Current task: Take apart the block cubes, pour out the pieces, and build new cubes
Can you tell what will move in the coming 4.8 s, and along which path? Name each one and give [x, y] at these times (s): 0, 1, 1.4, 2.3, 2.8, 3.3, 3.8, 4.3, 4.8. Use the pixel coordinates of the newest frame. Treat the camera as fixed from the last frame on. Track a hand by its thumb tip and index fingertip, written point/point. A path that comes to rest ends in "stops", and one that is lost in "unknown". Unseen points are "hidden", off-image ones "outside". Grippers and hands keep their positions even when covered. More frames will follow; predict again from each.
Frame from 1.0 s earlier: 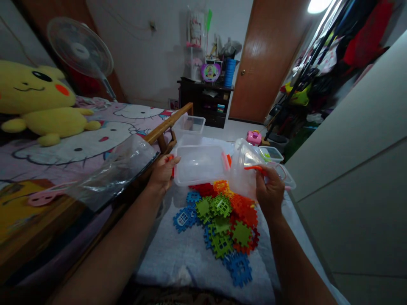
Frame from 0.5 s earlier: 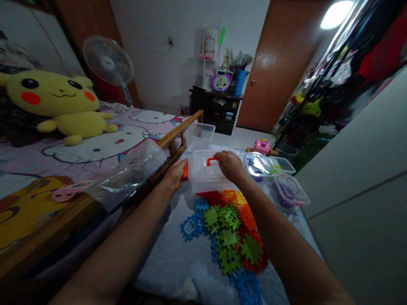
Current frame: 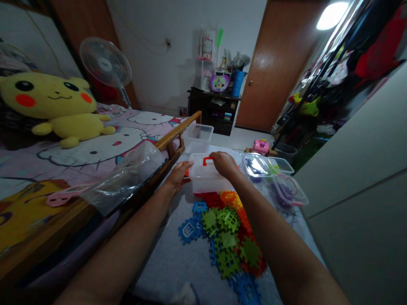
clear box with orange latches: [208, 180] [213, 179] [215, 178] [223, 159] [226, 150] [225, 145] [224, 146] [223, 150] [223, 150]
clear lid with orange handle: [209, 165] [212, 165] [214, 165] [221, 150] [225, 144] [223, 140] stops
left hand: [194, 162]/[192, 165] [197, 167]/[195, 160] [196, 168]/[195, 157] unknown
right hand: [214, 159]/[209, 160] [233, 169]/[231, 165] [234, 170]/[229, 164] [254, 183]/[251, 178] [254, 188]/[252, 183] [258, 188]/[255, 186] [256, 187]/[258, 174] [253, 188]/[251, 179] [262, 179]/[261, 173]

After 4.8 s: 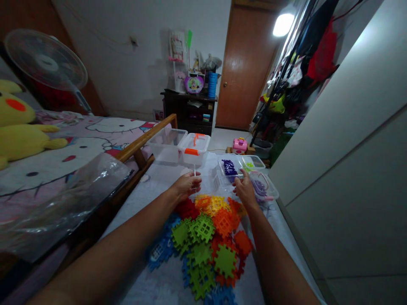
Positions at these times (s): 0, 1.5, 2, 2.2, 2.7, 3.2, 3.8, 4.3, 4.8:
clear plastic clamshell container: [223, 173] [202, 181] [208, 188] [204, 196] [211, 200] [208, 200] [214, 177] [215, 170] [216, 165]
bunch of dark violet block pieces: [229, 168] [198, 205] stops
left hand: [201, 181]/[199, 175] [155, 187]/[153, 180] [175, 175]/[178, 167] [205, 174]/[209, 171] [213, 183]/[213, 182] [190, 188]/[186, 182] [196, 172]/[192, 171] [198, 166]/[198, 166] [210, 165]/[211, 167]
right hand: [236, 179]/[236, 173] [236, 192]/[233, 184] [237, 190]/[238, 176] [237, 190]/[234, 180] [236, 191]/[234, 182] [231, 192]/[231, 184] [235, 167]/[236, 166] [233, 163]/[234, 163] [221, 171]/[227, 169]

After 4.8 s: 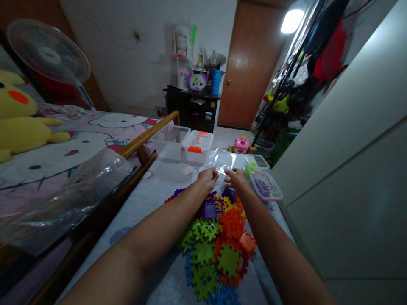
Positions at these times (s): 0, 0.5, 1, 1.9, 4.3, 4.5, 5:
clear plastic clamshell container: [220, 164] [218, 161] [220, 155] [220, 163] stops
small clear box with pink latches: [265, 189] [265, 189] [265, 189] [261, 187] [221, 207] [219, 207] [213, 205]
small clear lid with pink handle: [266, 185] [266, 185] [266, 185] [262, 182] [222, 204] [219, 203] [215, 201]
bunch of purple block pieces: [263, 188] [263, 188] [263, 188] [260, 186] [220, 202] [217, 202] [213, 199]
left hand: [214, 163]/[214, 165] [205, 177]/[202, 172] [190, 194]/[189, 187] [194, 193]/[193, 185] [205, 189]/[206, 181] [202, 189]/[203, 180] [200, 187]/[201, 180]
right hand: [225, 170]/[231, 168] [222, 165]/[229, 162] [226, 162]/[231, 157] [266, 181]/[263, 182] [242, 189]/[236, 192] [240, 193]/[237, 185] [230, 197]/[226, 194]

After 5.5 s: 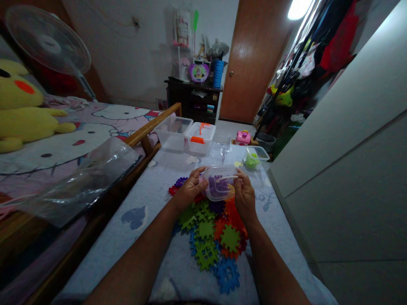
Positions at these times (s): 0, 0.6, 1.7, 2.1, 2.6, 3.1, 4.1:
small clear box with pink latches: [217, 186] [217, 188] [199, 171] [205, 178] [210, 186] [212, 184] [211, 177]
small clear lid with pink handle: [220, 180] [238, 178] [232, 180] [227, 181] [214, 180] [213, 179] [212, 174]
bunch of purple block pieces: [217, 186] [216, 187] [220, 207] stops
left hand: [209, 181]/[209, 168] [210, 184]/[210, 170] [187, 170]/[182, 158] [193, 170]/[193, 163] [194, 171]/[198, 163] [199, 177]/[201, 164] [202, 170]/[201, 161]
right hand: [237, 179]/[232, 176] [245, 175]/[242, 177] [243, 177]/[240, 175] [243, 177]/[238, 174] [232, 180]/[229, 174] [232, 178]/[227, 173] [230, 176]/[232, 163]

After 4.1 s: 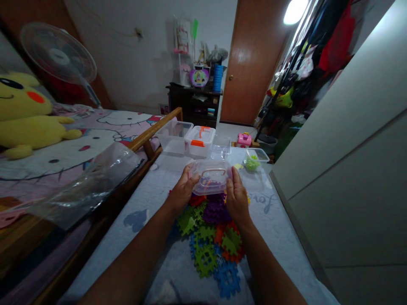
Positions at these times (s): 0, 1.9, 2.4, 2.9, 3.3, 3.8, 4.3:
small clear box with pink latches: [210, 180] hidden [240, 155] [240, 152] stops
small clear lid with pink handle: [211, 176] hidden [240, 150] [240, 147] stops
small clear lidless tub: [256, 158] [265, 168] [263, 168] [262, 168] [259, 168] [233, 163] [215, 166]
bunch of lime green block pieces: [252, 163] [259, 171] [258, 170] [259, 169] [256, 170] [230, 166] [214, 168]
right hand: [229, 179]/[231, 166] [261, 175]/[259, 174] [258, 175]/[257, 172] [258, 176]/[256, 171] [256, 175]/[254, 173] [237, 181]/[236, 177] [228, 181]/[230, 175]

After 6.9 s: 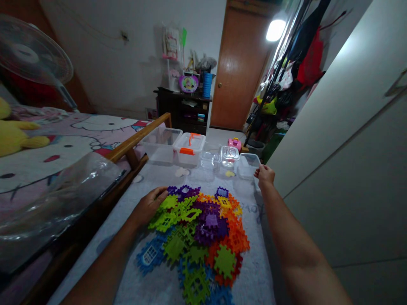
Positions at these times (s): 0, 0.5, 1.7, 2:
left hand: [168, 191]/[170, 189] [169, 195]/[170, 191] [175, 247]/[176, 202] [169, 284]/[176, 221]
right hand: [258, 164]/[260, 166] [255, 163]/[256, 166] [207, 220]/[212, 193] [223, 207]/[229, 195]

